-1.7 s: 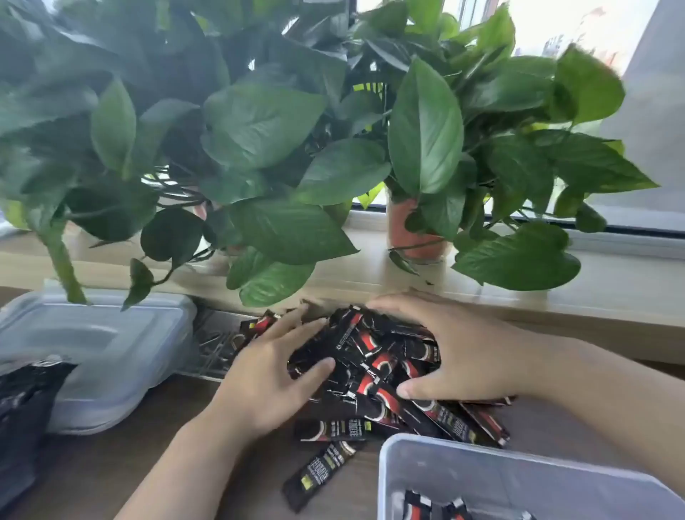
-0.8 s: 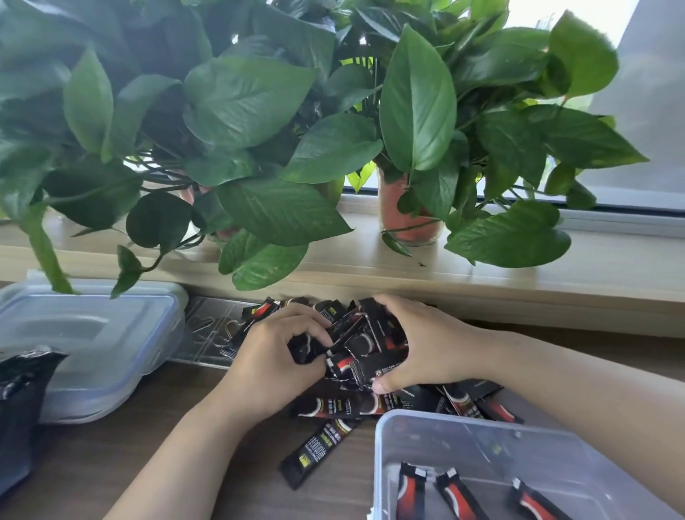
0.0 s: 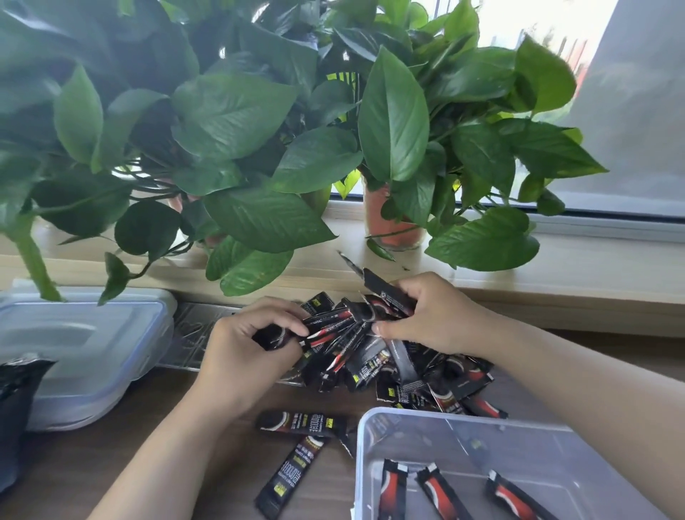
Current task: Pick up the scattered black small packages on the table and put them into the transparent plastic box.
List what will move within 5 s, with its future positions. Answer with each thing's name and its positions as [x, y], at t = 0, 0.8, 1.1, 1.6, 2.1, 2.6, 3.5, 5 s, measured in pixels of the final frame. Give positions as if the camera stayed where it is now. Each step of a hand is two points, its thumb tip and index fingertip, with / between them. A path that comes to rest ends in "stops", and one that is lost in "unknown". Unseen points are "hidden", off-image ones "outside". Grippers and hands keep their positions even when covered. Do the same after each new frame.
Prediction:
bunch of black coffee sachets: [353, 330] [540, 461] outside outside outside outside outside hidden
bunch of black coffee sachets: hidden [418, 381] [418, 381] [418, 381] [418, 381] [404, 358] [381, 356] outside
left hand: [289, 346]/[307, 339] [444, 475]/[465, 480] outside outside/[473, 476] outside/[430, 483] [359, 365]/[341, 314] [360, 361]/[367, 304] outside/[515, 441]
right hand: [372, 328]/[380, 322] [575, 459]/[649, 477] outside/[500, 504] outside/[508, 459] outside/[504, 500] [480, 402]/[461, 321] [403, 373]/[397, 349] outside/[516, 439]

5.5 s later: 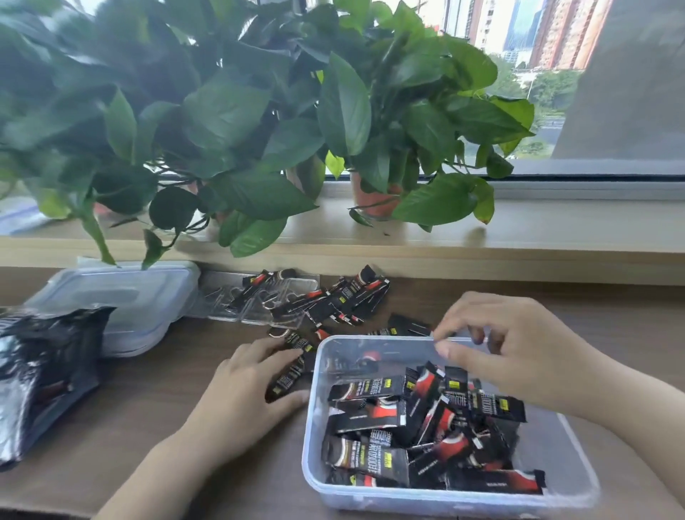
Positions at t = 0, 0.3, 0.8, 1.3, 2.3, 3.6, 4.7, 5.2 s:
black and red coffee sachet: [412, 327] [422, 328] [437, 324] [451, 313] [450, 426] hidden hidden hidden
small bunch of black sachets: [289, 370] [314, 345] [322, 347] [310, 342] [363, 390] [363, 390] [363, 390] hidden
small bunch of black sachets: [305, 305] [305, 305] [305, 305] [305, 305] hidden [323, 310] [345, 292] [376, 369]
small bunch of black sachets: [359, 294] [359, 294] [359, 294] [359, 294] [359, 294] [365, 304] [446, 270] [460, 360]
left hand: [308, 393]/[304, 349] [297, 357]/[308, 338] [320, 360]/[327, 359] [306, 349]/[310, 348] [378, 323]/[383, 293] [331, 310]/[330, 292] [329, 306]/[353, 275] [354, 355]/[370, 345]
right hand: [438, 348]/[437, 351] [432, 328]/[430, 312] [439, 334]/[445, 325] [450, 330]/[456, 318] [465, 314]/[462, 320] [367, 314]/[363, 282] [444, 288]/[454, 273] [448, 384]/[453, 361]

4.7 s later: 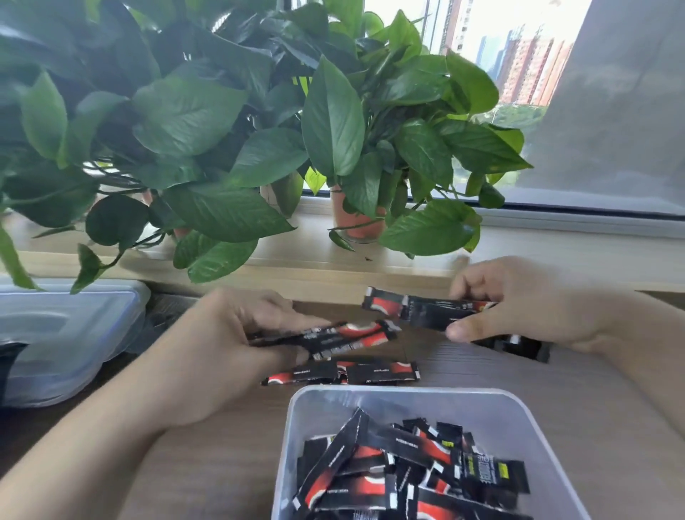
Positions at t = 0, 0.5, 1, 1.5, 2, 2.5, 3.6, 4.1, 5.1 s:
small bunch of black sachets: [326, 340] [362, 435] [330, 444] [345, 452] [345, 452] [345, 452] hidden hidden hidden
small bunch of black sachets: [444, 315] [465, 431] [401, 501] [403, 501] [403, 501] [403, 501] hidden hidden hidden
small bunch of black sachets: [377, 372] [377, 372] [377, 372] [377, 372] [382, 364] [425, 327] [449, 450] stops
black and red coffee sachet: [300, 376] [300, 376] [300, 376] [300, 376] [322, 378] [330, 355] [275, 406] [275, 406] [458, 440]
black and red coffee sachet: [209, 321] [209, 321] [209, 321] [209, 321] [209, 321] hidden hidden [216, 300] [332, 405]
left hand: [306, 357]/[339, 324] [336, 423]/[357, 412] [306, 435]/[332, 415] [292, 358]/[306, 350] [335, 399]/[336, 386] [297, 351]/[299, 340] [246, 331]/[243, 337] [226, 307]/[235, 291] [347, 415]/[347, 374]
right hand: [442, 337]/[452, 318] [454, 467]/[456, 432] [416, 476]/[405, 445] [383, 376]/[370, 350] [382, 367]/[385, 350] [414, 347]/[425, 339] [445, 460]/[453, 425] [307, 357]/[297, 347] [485, 440]/[483, 425]

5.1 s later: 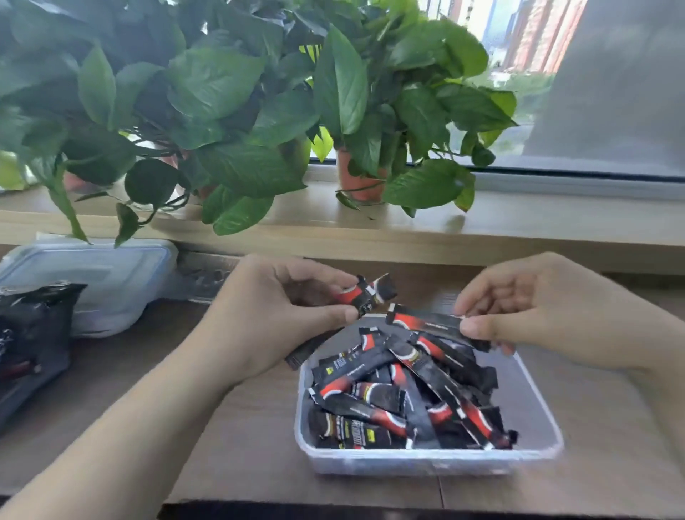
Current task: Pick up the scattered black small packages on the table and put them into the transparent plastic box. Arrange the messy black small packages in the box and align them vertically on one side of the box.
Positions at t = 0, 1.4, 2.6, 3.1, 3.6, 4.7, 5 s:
black and red coffee sachet: [437, 325] [452, 353] hidden hidden hidden hidden hidden
black and red coffee sachet: [342, 311] [410, 336] hidden hidden hidden hidden hidden
stack of black coffee sachets: hidden hidden [419, 372] [395, 333] [368, 319] [400, 334] [421, 332]
pair of black coffee sachets: hidden hidden [466, 372] [478, 376] [480, 354] [474, 353] [441, 337]
left hand: [354, 316]/[354, 287] [409, 362]/[406, 331] [439, 408]/[427, 349] [400, 344]/[401, 341] [385, 334]/[358, 345] [433, 334]/[391, 329] [457, 354]/[406, 344]
right hand: [459, 332]/[457, 320] [430, 370]/[429, 338] [449, 373]/[438, 345] [471, 374]/[479, 377] [475, 321]/[478, 335] [470, 319]/[468, 318] [451, 315]/[456, 329]

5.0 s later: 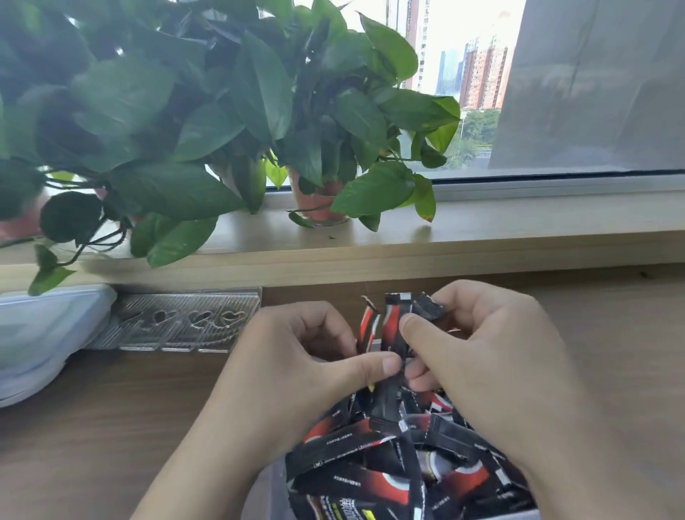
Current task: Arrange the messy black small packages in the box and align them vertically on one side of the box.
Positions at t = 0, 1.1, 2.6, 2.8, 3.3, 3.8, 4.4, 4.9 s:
stack of black coffee sachets: [367, 343] [319, 338] [296, 365] [299, 367] [300, 366] [320, 366] [320, 362] [307, 365]
small bunch of black sachets: hidden [323, 457] [330, 457] [354, 445] [397, 388] [369, 342] [354, 371] [433, 391]
left hand: [412, 365]/[354, 362] [334, 346]/[316, 353] [305, 358]/[303, 298] [316, 360]/[312, 300] [315, 361]/[313, 301] [335, 366]/[335, 298] [330, 356]/[321, 291] [320, 360]/[311, 294]
right hand: [405, 319]/[413, 336] [319, 402]/[307, 344] [293, 505]/[286, 463] [342, 478]/[323, 444] [393, 391]/[384, 390] [348, 328]/[364, 358] [338, 346]/[338, 380] [428, 374]/[436, 374]

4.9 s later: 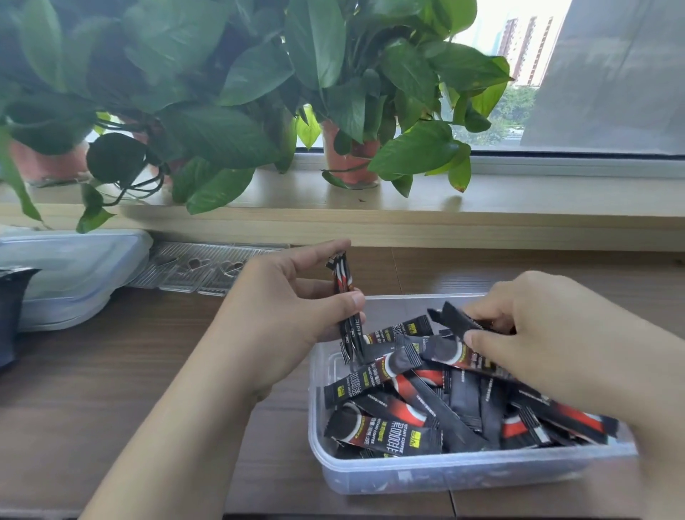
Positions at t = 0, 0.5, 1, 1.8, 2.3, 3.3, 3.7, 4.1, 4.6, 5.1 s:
stack of black coffee sachets: [348, 308] [347, 308] [348, 307] [353, 306] [350, 308] [337, 310] [348, 312] [341, 301] [368, 342] [369, 329]
small bunch of black sachets: [466, 343] [492, 363] [477, 338] hidden hidden hidden hidden hidden hidden hidden
black coffee sachet with yellow label: hidden hidden hidden hidden hidden [417, 378] [398, 307] [365, 306] [403, 343] [409, 338]
left hand: [361, 303]/[354, 242] [359, 303]/[356, 245] [361, 301]/[354, 242] [368, 304]/[365, 242] [367, 301]/[362, 241] [357, 299]/[350, 244] [366, 305]/[363, 249] [357, 292]/[352, 242] [385, 339]/[389, 271] [383, 325]/[387, 272]
right hand: [462, 327]/[468, 329] [488, 362]/[490, 335] [474, 339]/[505, 339] [425, 352]/[402, 308] [457, 360]/[443, 328] [419, 368]/[439, 367] [373, 302]/[408, 319] [351, 275]/[366, 323] [387, 302]/[386, 347] [403, 302]/[375, 320]

